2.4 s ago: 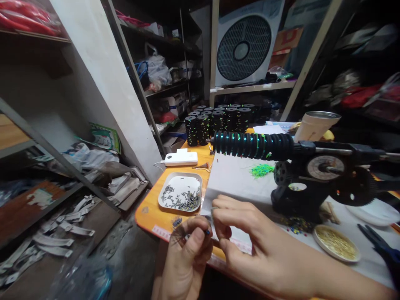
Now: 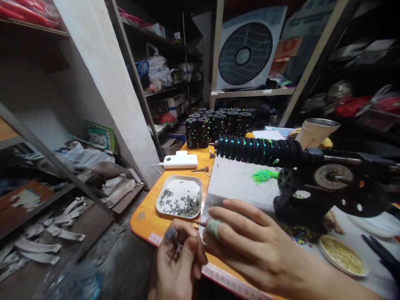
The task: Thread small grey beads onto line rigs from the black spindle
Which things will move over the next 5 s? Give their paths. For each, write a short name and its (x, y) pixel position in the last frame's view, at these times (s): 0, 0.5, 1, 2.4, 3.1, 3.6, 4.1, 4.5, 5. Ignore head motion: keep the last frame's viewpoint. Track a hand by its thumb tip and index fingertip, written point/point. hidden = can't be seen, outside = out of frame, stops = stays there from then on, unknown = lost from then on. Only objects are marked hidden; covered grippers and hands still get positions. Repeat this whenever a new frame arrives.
bunch of grey beads on wire threaders: (171, 235) (187, 244) (150, 251) (186, 235) (190, 236) (180, 240) (169, 237) (173, 229) (170, 214)
left hand: (194, 233)/(194, 244) (209, 238)/(211, 248) (184, 236)/(178, 237) (196, 238)/(199, 248) (200, 238)/(208, 268) (191, 241)/(193, 250) (185, 231)/(183, 242) (199, 230)/(199, 235) unknown
right hand: (222, 250)/(211, 248) (234, 180)/(219, 181) (208, 257)/(208, 261) (211, 233)/(206, 242) (211, 239)/(213, 249) (212, 246)/(206, 252) (220, 217)/(217, 224) (221, 225)/(213, 233) (236, 166)/(224, 151)

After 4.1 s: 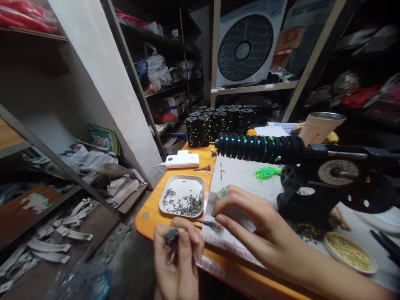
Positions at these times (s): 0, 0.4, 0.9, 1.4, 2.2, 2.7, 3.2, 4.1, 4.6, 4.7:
bunch of grey beads on wire threaders: (172, 237) (175, 229) (172, 214) (170, 202) (208, 158) (207, 168) (204, 224) (202, 221) (206, 225) (211, 228)
bunch of orange beads on wire threaders: (211, 225) (211, 225) (211, 225) (211, 225) (211, 225) (211, 225) (213, 224) (216, 218) (220, 219) (222, 221)
left hand: (187, 231)/(185, 241) (201, 229)/(201, 234) unknown
right hand: (222, 217)/(219, 223) (223, 225)/(215, 232) (237, 164)/(225, 150) (232, 156)/(222, 159) (243, 239)/(244, 246) (246, 258)/(234, 251) (245, 244)/(230, 238) (236, 212)/(228, 213) (239, 216)/(229, 215) (238, 217)/(229, 214)

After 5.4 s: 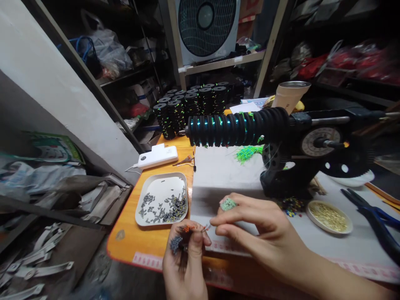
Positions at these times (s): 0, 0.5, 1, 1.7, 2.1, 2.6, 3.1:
bunch of grey beads on wire threaders: (176, 244) (178, 242) (173, 257) (186, 258) (173, 272) (178, 244) (198, 232)
bunch of orange beads on wire threaders: (188, 229) (190, 231) (183, 239) (194, 241) (182, 247) (192, 228) hidden
left hand: (197, 228)/(199, 236) (194, 229)/(202, 246) (188, 235)/(194, 250) (202, 236)/(205, 245) (195, 238)/(194, 245) (196, 231)/(193, 231) (207, 232)/(212, 236)
right hand: (221, 225)/(214, 231) (223, 235)/(219, 246) (231, 221)/(215, 228) (219, 240)/(216, 247) (219, 245)/(219, 254) (240, 228)/(232, 238) (222, 226)/(214, 229)

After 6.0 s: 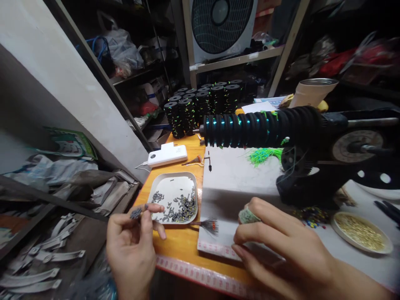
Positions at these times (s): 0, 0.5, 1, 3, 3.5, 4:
bunch of grey beads on wire threaders: (137, 214) (169, 176) (193, 223) hidden hidden (166, 237)
left hand: (151, 211)/(138, 224) (176, 177)/(173, 182) (221, 234)/(210, 238) unknown
right hand: (245, 237)/(240, 250) (238, 235)/(227, 244) (245, 248)/(251, 269) (214, 251)/(206, 246) (211, 269)/(185, 240) (218, 257)/(216, 266)

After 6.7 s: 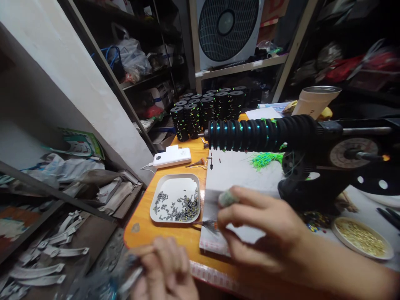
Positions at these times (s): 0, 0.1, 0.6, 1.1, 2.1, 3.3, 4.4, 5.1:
bunch of grey beads on wire threaders: (129, 265) (129, 243) (194, 230) (178, 231) (170, 250) (178, 273) (189, 231) (198, 229)
bunch of orange beads on wire threaders: (209, 225) (209, 225) (211, 226) (201, 217) (184, 231) (185, 251) hidden hidden
left hand: (152, 245)/(158, 255) (156, 236)/(156, 244) (204, 223)/(207, 212) (199, 219)/(200, 222) (198, 232)/(196, 235) (192, 239)/(197, 244) (199, 228)/(202, 229) (208, 233)/(200, 231)
right hand: (224, 230)/(221, 239) (230, 217)/(229, 225) (222, 220)/(222, 228) (220, 219)/(218, 228) (223, 225)/(214, 235) (226, 238)/(224, 253) (220, 224)/(214, 232) (223, 232)/(221, 245)

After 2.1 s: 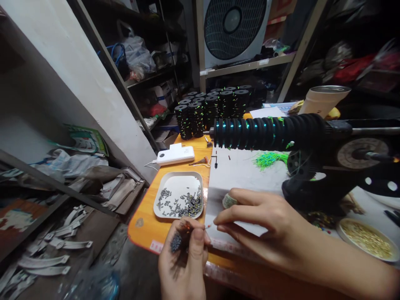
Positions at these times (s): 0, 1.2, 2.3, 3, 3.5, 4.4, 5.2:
bunch of grey beads on wire threaders: (176, 243) (183, 265) (194, 226) (203, 225) (207, 229) (204, 242) (207, 238)
bunch of orange beads on wire threaders: (189, 225) (190, 244) hidden hidden hidden (210, 224) (210, 224)
left hand: (203, 227)/(200, 230) (197, 234)/(201, 239) (203, 224)/(206, 225) (212, 229)/(204, 226) (214, 227)/(210, 219) (204, 236)/(209, 251) (206, 232)/(210, 245)
right hand: (227, 221)/(219, 230) (230, 233)/(229, 248) (225, 220)/(219, 227) (228, 228)/(225, 240) (222, 224)/(217, 234) (225, 230)/(222, 242) (224, 231)/(218, 240)

